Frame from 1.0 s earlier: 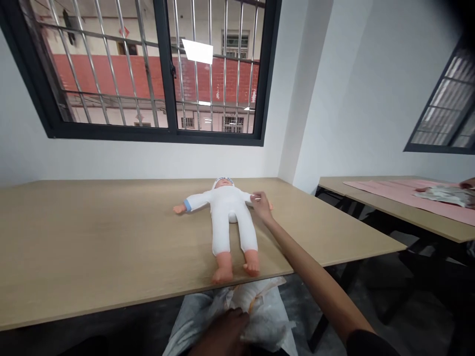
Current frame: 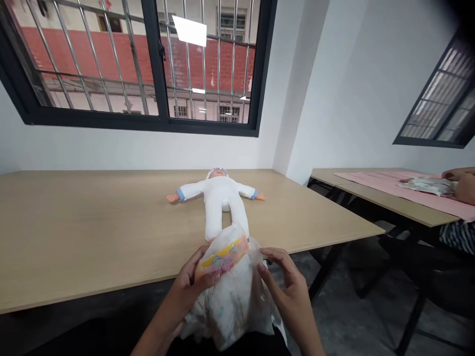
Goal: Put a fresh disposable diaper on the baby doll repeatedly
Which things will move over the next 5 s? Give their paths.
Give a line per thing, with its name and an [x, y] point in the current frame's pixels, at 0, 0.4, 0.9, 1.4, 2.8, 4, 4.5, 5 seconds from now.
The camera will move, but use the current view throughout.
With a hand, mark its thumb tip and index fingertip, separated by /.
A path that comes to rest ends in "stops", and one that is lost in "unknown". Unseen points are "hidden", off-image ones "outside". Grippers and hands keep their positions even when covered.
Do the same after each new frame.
baby doll in white onesie: [222, 195] [222, 195] [222, 195] [222, 195] [222, 195] [221, 193] [213, 190] [225, 181]
white disposable diaper: [229, 282] [233, 280] [234, 280] [233, 282] [230, 290] [243, 269] [274, 235] [293, 216]
left hand: [223, 269]/[222, 246] [232, 275]/[230, 246] [232, 285]/[233, 278] [236, 283]/[228, 289] [233, 294]/[228, 298] [221, 222]/[236, 228] [209, 193]/[229, 199] [204, 132]/[228, 134]
right hand: [262, 266]/[261, 254] [249, 278]/[241, 269] [242, 279]/[237, 279] [243, 283]/[237, 284] [245, 288]/[236, 287] [260, 251]/[253, 244] unknown

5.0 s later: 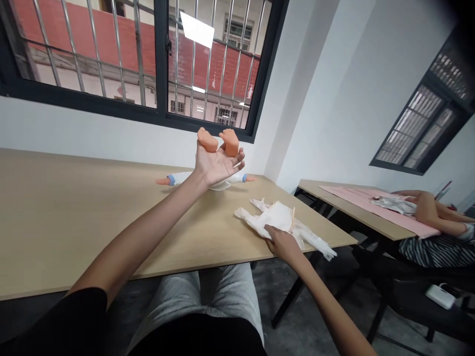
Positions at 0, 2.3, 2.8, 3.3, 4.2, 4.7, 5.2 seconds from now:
baby doll in white onesie: [221, 182] [190, 191] [234, 178] [224, 189] [218, 194] stops
white disposable diaper: [281, 222] [200, 215] [208, 215] [216, 215] [213, 224] [213, 223] [219, 200]
left hand: [207, 133]/[230, 138] [215, 180]/[234, 186] [219, 177]/[232, 187] [211, 224]/[231, 225] [202, 213]/[208, 212] [202, 219]/[206, 219] [209, 197]/[210, 194]
right hand: [268, 238]/[264, 231] [205, 231]/[199, 221] unknown

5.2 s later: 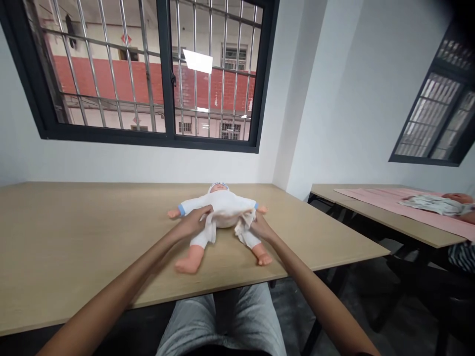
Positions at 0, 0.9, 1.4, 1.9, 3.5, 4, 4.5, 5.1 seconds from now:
left hand: [216, 214]/[217, 210] [205, 198]/[207, 208] [211, 206]/[210, 207] [209, 209]/[209, 208] [204, 210]/[201, 207] [203, 215]/[202, 210] stops
right hand: [242, 212]/[239, 210] [243, 197]/[242, 208] unknown

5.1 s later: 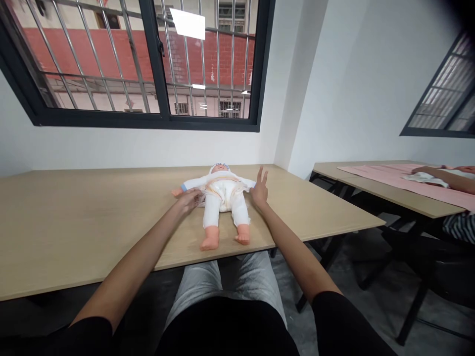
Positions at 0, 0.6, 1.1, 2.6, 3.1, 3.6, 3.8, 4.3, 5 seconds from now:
white disposable diaper: [225, 192] [224, 193] [225, 192] [228, 193] [219, 191] stops
left hand: [204, 195]/[202, 192] [204, 195]/[201, 192] [204, 196]/[201, 193] [227, 188]/[226, 186] [248, 201]/[245, 201] [246, 199]/[245, 200] [241, 195]/[242, 196] [239, 197]/[242, 199] [244, 204]/[242, 201]
right hand: [254, 188]/[260, 167] [252, 191]/[261, 170] [252, 191]/[261, 171] [247, 199]/[247, 200] [246, 203]/[246, 203] [243, 198]/[244, 197] [244, 210]/[242, 208] [239, 217]/[242, 215] [242, 192]/[241, 193]

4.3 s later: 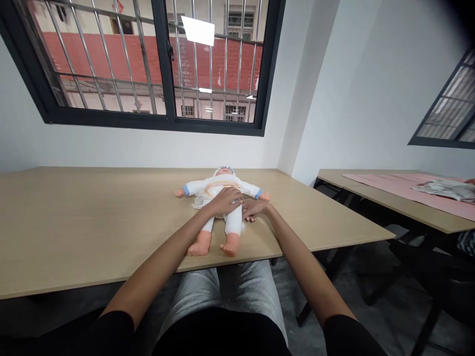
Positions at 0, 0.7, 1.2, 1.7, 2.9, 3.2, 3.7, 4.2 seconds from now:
right hand: [241, 223]/[244, 220] [245, 196]/[243, 197] [244, 193]/[245, 191] [244, 194]/[243, 192] [243, 191]/[245, 188] [245, 191]/[246, 189] [244, 194]/[244, 193] [244, 195]/[246, 197]

